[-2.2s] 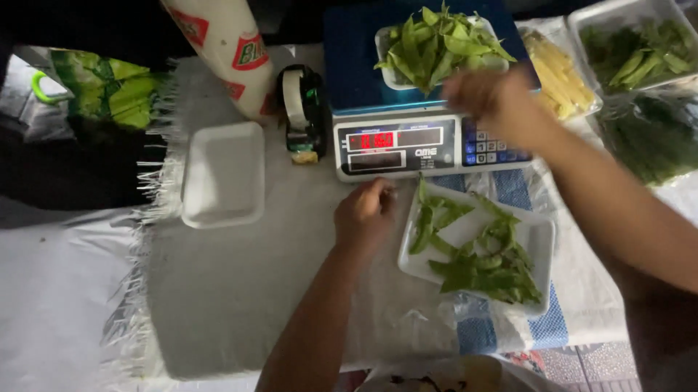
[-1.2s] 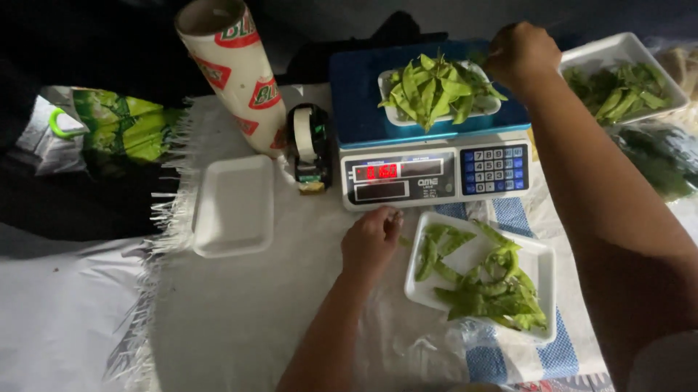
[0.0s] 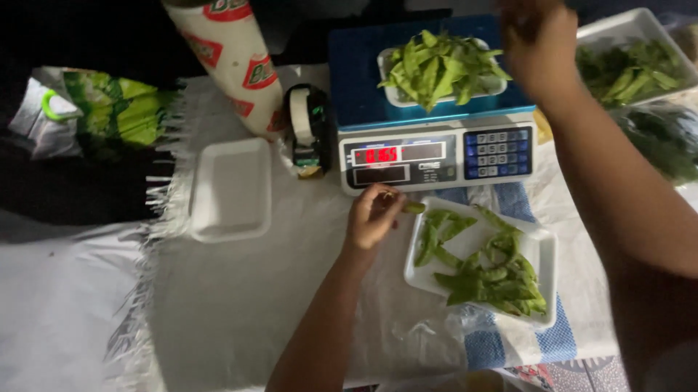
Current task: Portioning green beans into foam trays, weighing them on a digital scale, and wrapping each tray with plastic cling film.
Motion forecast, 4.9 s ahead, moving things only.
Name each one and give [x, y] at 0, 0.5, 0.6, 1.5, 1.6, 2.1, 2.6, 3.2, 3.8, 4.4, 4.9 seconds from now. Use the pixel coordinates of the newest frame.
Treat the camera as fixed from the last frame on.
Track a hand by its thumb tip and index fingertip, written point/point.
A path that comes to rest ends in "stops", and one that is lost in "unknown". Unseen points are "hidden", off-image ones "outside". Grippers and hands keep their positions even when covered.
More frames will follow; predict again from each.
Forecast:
small handful of green bean pods: [440, 235] [440, 235] [440, 235] [440, 235] [440, 235] [437, 248] [496, 204] [479, 49] hidden hidden hidden
curved green bean pod: hidden hidden hidden hidden hidden hidden [511, 226] [514, 191] stops
short green bean pod: [413, 207] [427, 153] [461, 94] hidden hidden hidden hidden hidden hidden hidden hidden
left hand: [403, 198]/[398, 196] [407, 197]/[400, 184] [406, 198]/[400, 185] [392, 192]/[394, 188] [400, 200]/[400, 194] [414, 214]/[411, 200] [402, 193]/[398, 179] [447, 95]/[419, 27] [460, 97]/[430, 12] [447, 98]/[435, 19] [408, 47]/outside
right hand: [508, 32]/[497, 24] [450, 156]/[440, 155] [473, 90]/[468, 94] [493, 222]/[495, 216] [483, 252]/[485, 229] [432, 262]/[421, 225] [498, 199]/[476, 188] [477, 54]/[471, 40] [483, 13]/[476, 19] [456, 28]/[454, 32] [531, 15]/[519, 17]

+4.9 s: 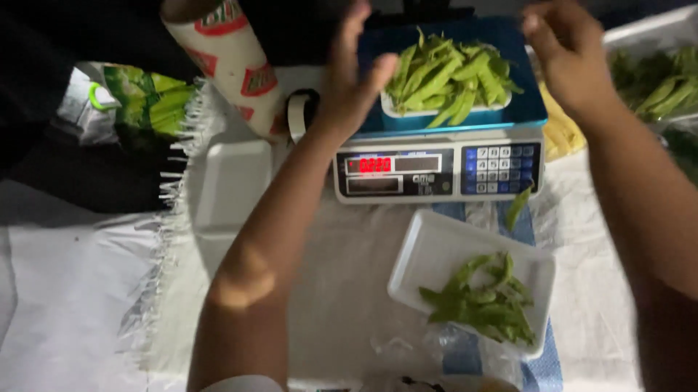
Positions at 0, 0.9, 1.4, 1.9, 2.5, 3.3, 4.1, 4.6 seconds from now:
curved green bean pod: [517, 207] [517, 207] [517, 207] [517, 207] [517, 207] [517, 207] [506, 212] [489, 115]
left hand: [392, 63]/[366, 6] [328, 230]/[327, 221] [333, 231]/[334, 223] [331, 229]/[334, 224] [331, 229]/[336, 225] [336, 228]/[341, 224] [333, 227]/[337, 223] [332, 224]/[337, 220]
right hand: [535, 26]/[524, 27] [446, 114]/[426, 107] [478, 82]/[453, 77] [459, 118]/[442, 110] [459, 87]/[459, 76] [422, 81]/[412, 63] [523, 205]/[496, 194] [496, 139]/[492, 134]

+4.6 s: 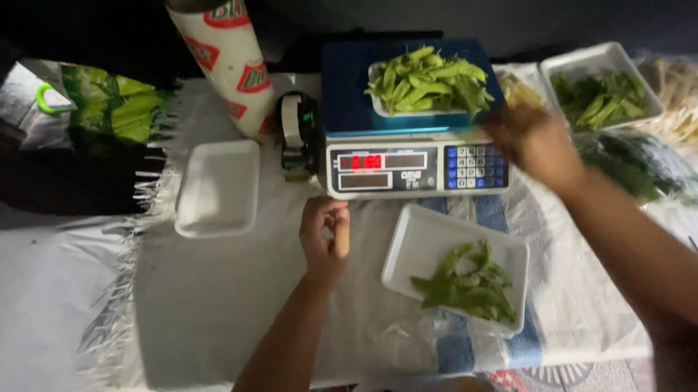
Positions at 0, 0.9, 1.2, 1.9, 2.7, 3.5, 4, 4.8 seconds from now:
green bean pod: [456, 255] [456, 255] [449, 262] [446, 63] [420, 58] hidden hidden hidden
green bean pod: hidden hidden hidden [482, 256] [482, 256] [483, 255] [478, 253] [397, 64]
left hand: [340, 214]/[344, 210] [346, 214]/[350, 208] [350, 213]/[353, 210] [350, 214]/[356, 209] [350, 214]/[357, 208] [345, 209]/[353, 208] [345, 210]/[353, 208] [351, 208]/[360, 206]
right hand: [484, 137]/[481, 132] [463, 257]/[455, 251] [449, 266]/[445, 254] [460, 53]/[462, 53] [436, 51]/[436, 44] [488, 267]/[476, 256] [476, 266]/[468, 253] [411, 68]/[400, 59]

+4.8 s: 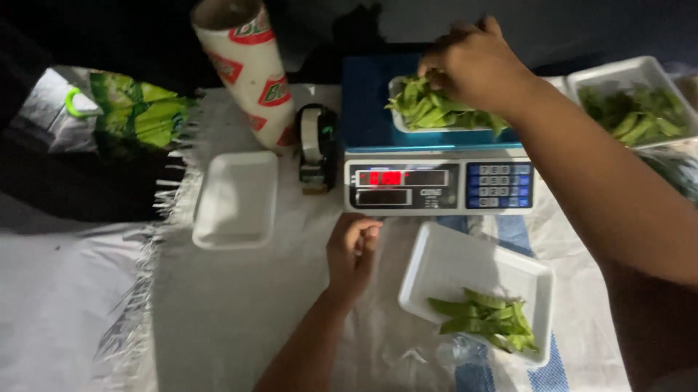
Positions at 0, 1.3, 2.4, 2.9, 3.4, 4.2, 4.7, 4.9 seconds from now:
long flat green bean pod: hidden [429, 307] [487, 142] hidden hidden hidden hidden hidden
left hand: [371, 232]/[380, 228] [370, 232]/[378, 232] [375, 231]/[382, 232] [371, 234]/[380, 232] [373, 234]/[382, 232] [395, 241]/[402, 240] stops

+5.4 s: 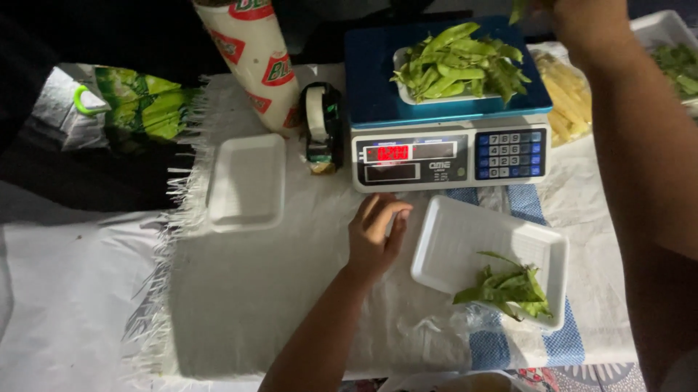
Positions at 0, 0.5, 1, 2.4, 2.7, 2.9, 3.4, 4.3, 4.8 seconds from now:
flat green bean pod: [518, 11] [519, 18] [471, 29] hidden hidden hidden hidden hidden hidden
thin green bean pod: hidden hidden hidden hidden [515, 42] [520, 46] [547, 29] [493, 102] [503, 89]
left hand: [403, 209]/[410, 211] [403, 212]/[410, 210] [404, 208]/[411, 208] [393, 200]/[399, 198] stops
right hand: [526, 8]/outside [525, 12]/[530, 1] [482, 21]/[475, 24] [514, 49]/[506, 46] [530, 47]/[518, 48] [527, 61]/[517, 55] [562, 54]/[556, 41] [521, 101]/[509, 99] [536, 84]/[499, 73]

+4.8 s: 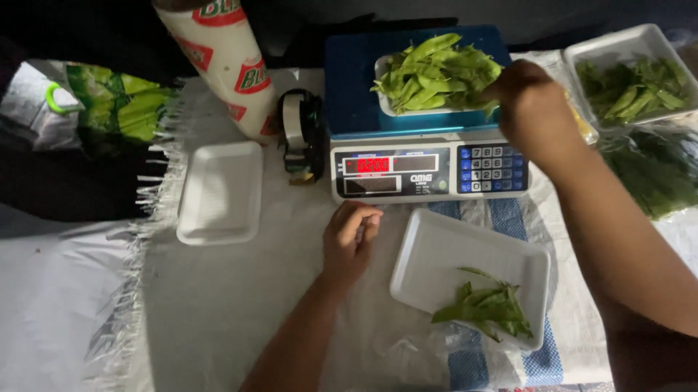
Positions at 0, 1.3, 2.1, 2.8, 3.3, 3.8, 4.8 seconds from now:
small foam tray heaped with green beans: [436, 78] [436, 78] [436, 78] [436, 78] [436, 78] [436, 78] [439, 111]
left hand: [373, 217]/[379, 217] [370, 218]/[378, 218] [373, 218]/[380, 219] [434, 385]/[442, 345] [376, 305]/[372, 291] [383, 104]/[379, 109] [368, 138]/[374, 138]
right hand: [518, 103]/[482, 90] [466, 116]/[446, 112] [483, 125]/[474, 122] [554, 279]/[552, 264] [539, 277]/[543, 258] [537, 116]/[551, 124] [514, 131]/[506, 131]

